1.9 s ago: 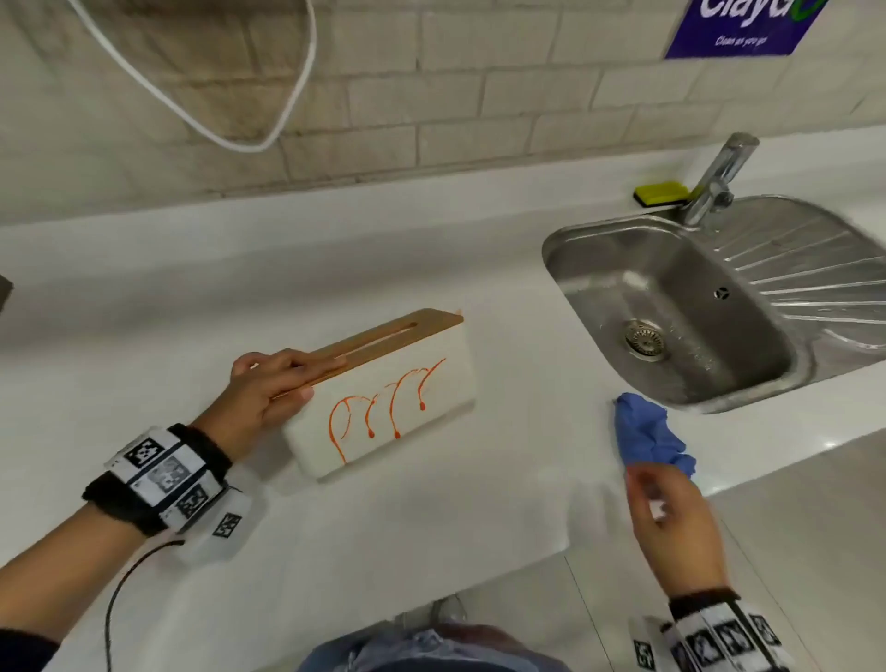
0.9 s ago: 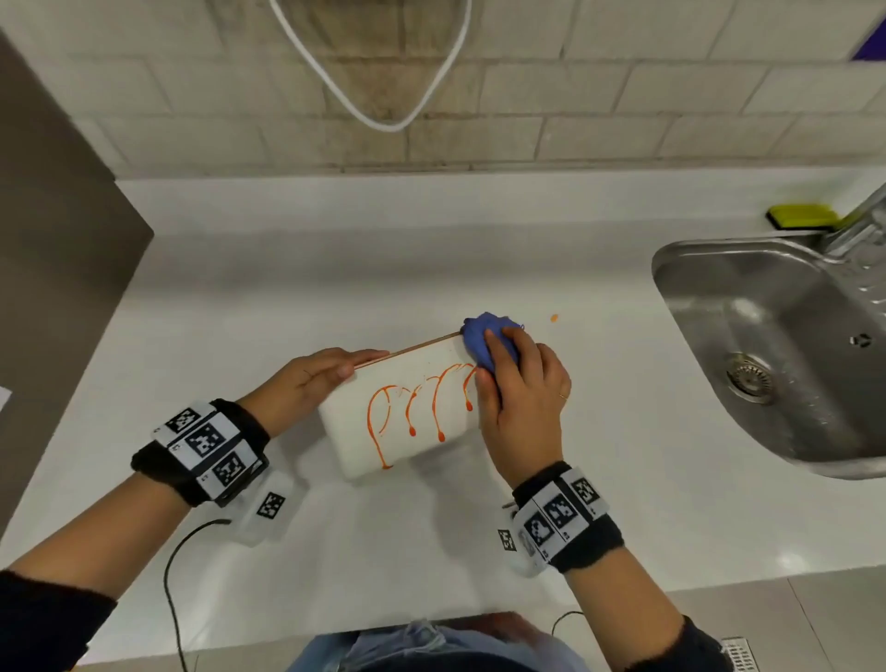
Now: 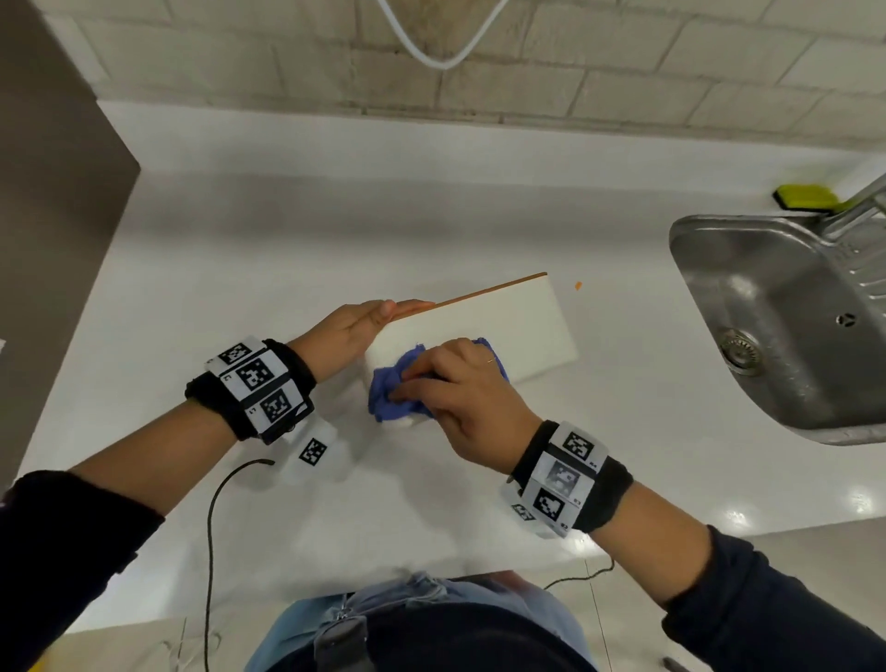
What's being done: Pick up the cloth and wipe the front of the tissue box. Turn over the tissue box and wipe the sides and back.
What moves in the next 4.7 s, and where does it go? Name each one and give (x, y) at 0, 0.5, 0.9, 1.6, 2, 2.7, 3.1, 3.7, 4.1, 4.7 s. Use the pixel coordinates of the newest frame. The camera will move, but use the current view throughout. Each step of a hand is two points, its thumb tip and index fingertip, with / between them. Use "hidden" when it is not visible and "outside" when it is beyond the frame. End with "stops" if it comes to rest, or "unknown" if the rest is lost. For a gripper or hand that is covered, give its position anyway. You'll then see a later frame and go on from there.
white tissue box with wooden lid: (478, 335) (473, 363) (479, 366) (474, 379) (493, 360) (478, 365) (488, 392) (441, 354) (529, 365) (398, 310)
blue cloth: (404, 385) (488, 410) (600, 383) (482, 347) (436, 432) (580, 384) (616, 401) (607, 434) (623, 362) (370, 309)
left hand: (402, 293)/(434, 302) (420, 324)/(449, 319) (418, 325)/(446, 314) (418, 328)/(448, 318) (429, 320)/(452, 320) (415, 329)/(437, 327) (437, 421)/(449, 331) (545, 446)/(513, 373) (499, 345)/(524, 289) (348, 266)/(387, 240)
right hand: (429, 390)/(399, 390) (499, 414)/(481, 437) (600, 380)/(586, 395) (509, 354)/(485, 327) (456, 427)/(423, 420) (587, 390)/(568, 395) (626, 397)/(599, 400) (614, 433)/(583, 415) (621, 351)/(612, 314) (400, 327)/(372, 292)

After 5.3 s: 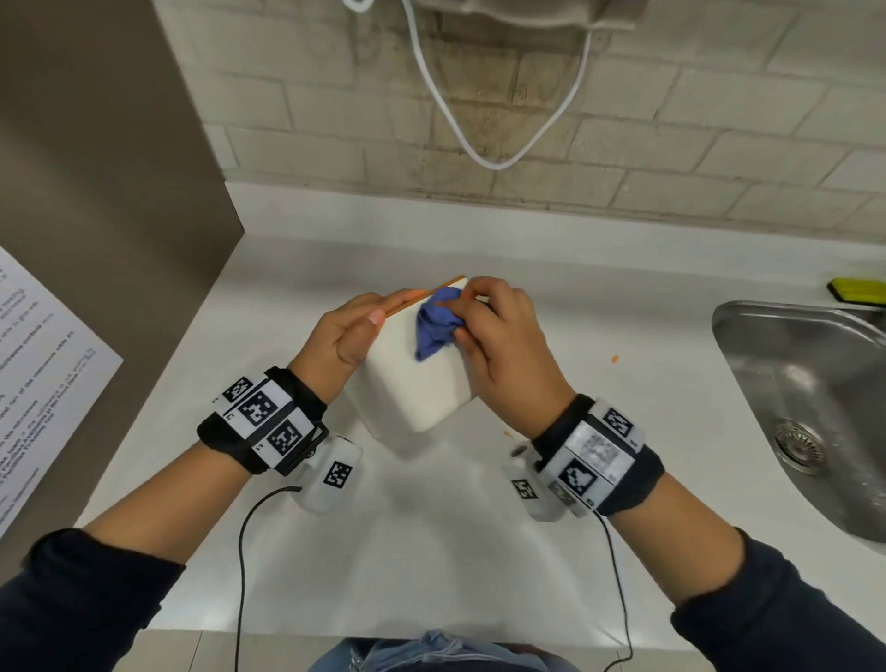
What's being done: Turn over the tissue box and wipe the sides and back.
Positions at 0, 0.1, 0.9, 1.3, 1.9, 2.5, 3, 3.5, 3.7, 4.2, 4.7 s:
white tissue box with wooden lid: (418, 363) (415, 365) (462, 432) (418, 393) (450, 435) (432, 402) (415, 422) (430, 410) (422, 412) (429, 428) (434, 415)
blue cloth: (438, 324) (419, 341) (564, 415) (539, 454) (486, 413) (377, 451) (455, 542) (392, 432) (390, 481) (518, 438) (411, 453)
left hand: (390, 305)/(424, 292) (395, 303)/(424, 292) (452, 484)/(479, 389) (434, 497)/(437, 413) (391, 444)/(409, 398) (356, 416)/(384, 378) (355, 413)/(380, 382) (359, 409)/(387, 379) (354, 410)/(382, 381) (362, 427)/(390, 389) (366, 420)/(393, 384)
right hand: (463, 326)/(445, 313) (444, 344)/(421, 329) (595, 431)/(564, 407) (569, 474)/(543, 450) (502, 414)/(489, 391) (392, 459)/(380, 450) (467, 533)/(446, 532) (403, 429)/(382, 419) (410, 474)/(374, 472) (538, 461)/(509, 461) (425, 452)/(401, 441)

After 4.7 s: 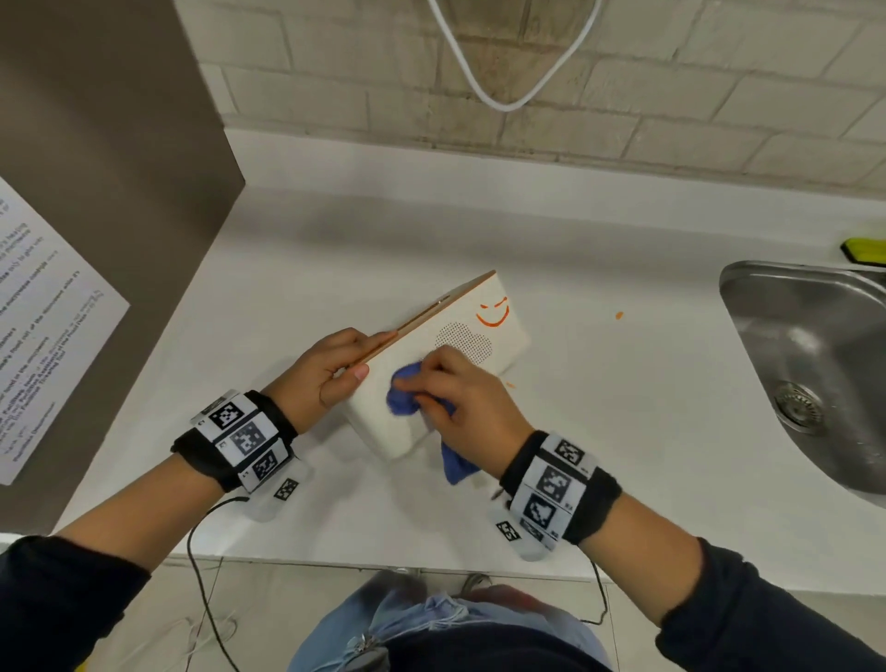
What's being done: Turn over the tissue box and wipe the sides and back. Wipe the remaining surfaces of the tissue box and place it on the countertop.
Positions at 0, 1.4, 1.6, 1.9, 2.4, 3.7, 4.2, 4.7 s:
white tissue box with wooden lid: (436, 358) (432, 370) (422, 369) (389, 353) (373, 343) (360, 306) (363, 296) (369, 307)
blue cloth: (414, 395) (576, 447) (572, 428) (578, 425) (595, 414) (368, 283) (378, 351) (437, 345)
left hand: (369, 360)/(396, 328) (365, 368)/(396, 334) (357, 381)/(389, 330) (330, 389)/(359, 329) (490, 369)/(451, 324) (328, 249)/(367, 233) (331, 251)/(371, 244) (335, 257)/(371, 247)
right hand: (427, 394)/(404, 383) (550, 400)/(538, 404) (558, 404)/(548, 362) (583, 435)/(577, 365) (592, 410)/(610, 378) (353, 298)/(355, 257) (368, 380)/(354, 364) (429, 379)/(422, 378)

